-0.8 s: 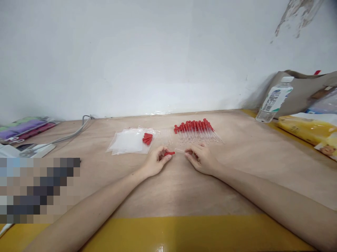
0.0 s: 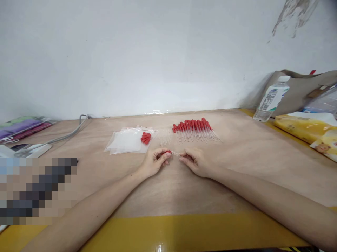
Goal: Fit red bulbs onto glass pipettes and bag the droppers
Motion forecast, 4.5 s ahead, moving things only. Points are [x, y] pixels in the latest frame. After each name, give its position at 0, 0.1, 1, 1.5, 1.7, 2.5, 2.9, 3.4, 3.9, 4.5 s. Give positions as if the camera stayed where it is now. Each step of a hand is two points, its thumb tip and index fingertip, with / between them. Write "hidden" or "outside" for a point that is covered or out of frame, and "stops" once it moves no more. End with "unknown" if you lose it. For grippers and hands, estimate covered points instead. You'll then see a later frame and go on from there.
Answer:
red rubber bulb: [168, 152] [168, 152] [168, 162] [169, 163] [169, 163] [177, 122] hidden hidden hidden hidden
clear glass pipette: [177, 155] [178, 155] [180, 159] [179, 162] [179, 162] [181, 131] hidden hidden hidden hidden
red rubber bulb: hidden hidden hidden hidden hidden hidden hidden hidden [145, 135] [153, 136]
clear glass pipette: hidden hidden hidden hidden hidden hidden hidden [178, 145] [181, 154] [183, 149]
left hand: [172, 153]/[172, 156] [172, 154]/[172, 156] [175, 164]/[175, 165] [174, 165]/[175, 166] [174, 164]/[176, 165] [168, 158]/[170, 157] [168, 158]/[170, 157] [166, 157]/[167, 155] [147, 135]/[144, 136] [153, 136]/[153, 134]
right hand: [181, 159]/[181, 161] [182, 158]/[182, 161] [183, 158]/[184, 161] [179, 160]/[185, 168] [179, 159]/[184, 169] [179, 129]/[181, 132] [173, 131]/[176, 133] [181, 150]/[183, 151] [183, 157]/[187, 158] [186, 151]/[188, 153]

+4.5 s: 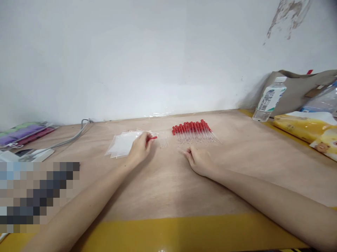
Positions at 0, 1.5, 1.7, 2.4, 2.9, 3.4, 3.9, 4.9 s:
red rubber bulb: [153, 139] [169, 158] [168, 157] [169, 159] [171, 154] [181, 127] hidden hidden
clear glass pipette: [183, 151] [180, 156] [180, 156] [179, 158] [180, 153] [184, 134] hidden hidden
left hand: [152, 139]/[153, 137] [174, 161]/[174, 157] [173, 160]/[173, 159] [174, 162]/[175, 162] [172, 157]/[169, 148] [171, 160]/[172, 158] [167, 157]/[168, 156] [163, 154]/[167, 150]
right hand: [186, 153]/[188, 155] [185, 158]/[182, 156] [187, 156]/[183, 158] [183, 158]/[181, 161] [187, 153]/[184, 157] [181, 131]/[184, 136] [172, 133]/[175, 135] [186, 159]/[189, 159]

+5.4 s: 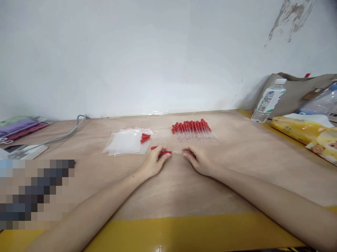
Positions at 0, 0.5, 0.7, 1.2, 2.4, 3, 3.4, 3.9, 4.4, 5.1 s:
red rubber bulb: [166, 152] [169, 155] [170, 158] [167, 156] [175, 133] [177, 126] hidden hidden hidden hidden
clear glass pipette: [180, 152] [178, 155] [179, 157] [179, 155] [181, 140] [180, 134] hidden hidden hidden hidden
red rubber bulb: [154, 148] [154, 148] [154, 148] [154, 148] [157, 150] [156, 149] [155, 148] [156, 147] [159, 150] [168, 156]
clear glass pipette: hidden hidden hidden hidden hidden hidden [165, 137] [174, 145] [180, 155] [177, 157]
left hand: [169, 154]/[169, 153] [172, 157]/[172, 157] [173, 160]/[173, 160] [172, 159]/[172, 156] [162, 152]/[158, 144] [159, 150]/[156, 150] [158, 149]/[155, 150] [158, 149]/[158, 146] [163, 151]/[162, 150] [171, 159]/[172, 158]
right hand: [185, 154]/[182, 153] [183, 156]/[180, 159] [183, 156]/[179, 159] [185, 156]/[182, 156] [183, 143]/[183, 147] [177, 130]/[179, 133] [167, 133]/[168, 136] [176, 148]/[179, 150] [185, 155]/[187, 158] [183, 158]/[179, 160]

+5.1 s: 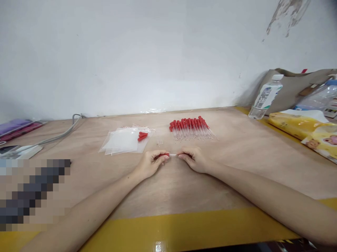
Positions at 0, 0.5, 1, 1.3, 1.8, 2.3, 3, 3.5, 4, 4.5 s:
red rubber bulb: [165, 154] [164, 154] [165, 157] [165, 158] [165, 153] [178, 123] hidden hidden hidden hidden
clear glass pipette: [174, 155] [175, 153] [176, 156] [176, 158] [175, 154] [181, 131] hidden hidden hidden hidden
left hand: [168, 157]/[169, 156] [168, 158]/[169, 154] [170, 161]/[171, 158] [170, 162]/[172, 159] [166, 158]/[166, 145] [145, 139]/[144, 133] [154, 136]/[153, 135] [153, 137]/[149, 133] [149, 136]/[149, 135] [147, 133]/[149, 135]
right hand: [180, 155]/[177, 158] [182, 156]/[178, 153] [181, 157]/[178, 158] [178, 157]/[177, 160] [179, 155]/[180, 161] [179, 124]/[182, 129] [164, 136]/[167, 138] [168, 139]/[171, 142] [178, 155]/[182, 151] [180, 151]/[182, 153]

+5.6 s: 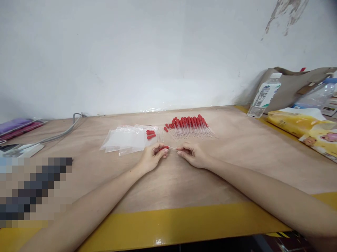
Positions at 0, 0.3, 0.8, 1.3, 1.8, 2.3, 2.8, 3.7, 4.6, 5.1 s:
red rubber bulb: [164, 148] [167, 152] [164, 151] [165, 154] [165, 153] [173, 125] [173, 123] hidden hidden hidden
clear glass pipette: [175, 149] [176, 153] [176, 149] [176, 153] [175, 153] [178, 132] hidden hidden hidden hidden
red rubber bulb: [150, 137] [150, 137] [150, 137] [150, 137] [150, 137] hidden hidden [146, 142] [164, 148] [164, 148]
clear glass pipette: hidden hidden hidden hidden hidden hidden hidden [165, 137] [177, 146] [175, 148]
left hand: [169, 151]/[168, 149] [170, 155]/[171, 155] [169, 155]/[169, 151] [171, 156]/[171, 155] [170, 155]/[171, 154] [152, 142]/[153, 140] [153, 142]/[154, 140] [151, 140]/[154, 139] [168, 149]/[168, 149] [168, 150]/[169, 148]
right hand: [179, 153]/[175, 152] [180, 154]/[176, 156] [182, 151]/[180, 151] [179, 152]/[178, 155] [176, 153]/[179, 160] [176, 133]/[179, 139] [169, 130]/[174, 131] [167, 140]/[168, 142] [182, 147]/[182, 148] [180, 150]/[177, 151]

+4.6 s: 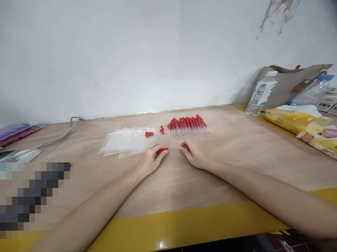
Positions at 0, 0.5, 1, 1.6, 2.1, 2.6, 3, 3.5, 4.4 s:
red rubber bulb: [163, 150] [164, 150] [165, 152] [163, 155] [164, 155] [164, 158] [164, 158] [177, 130] [174, 122]
clear glass pipette: [176, 147] [174, 149] [174, 152] [175, 153] [175, 153] [175, 157] [174, 157] [182, 140] hidden
left hand: [167, 151]/[167, 150] [167, 151]/[169, 150] [168, 155]/[170, 154] [169, 159]/[169, 153] [169, 158]/[169, 154] [171, 161]/[170, 157] [171, 160]/[172, 157] [157, 148]/[157, 141] [157, 149]/[159, 145]
right hand: [181, 148]/[181, 149] [179, 151]/[177, 152] [178, 152]/[174, 155] [180, 155]/[178, 153] [181, 153]/[178, 155] [178, 157]/[180, 161] [174, 156]/[179, 164] [179, 142]/[182, 145] [168, 129]/[173, 130]

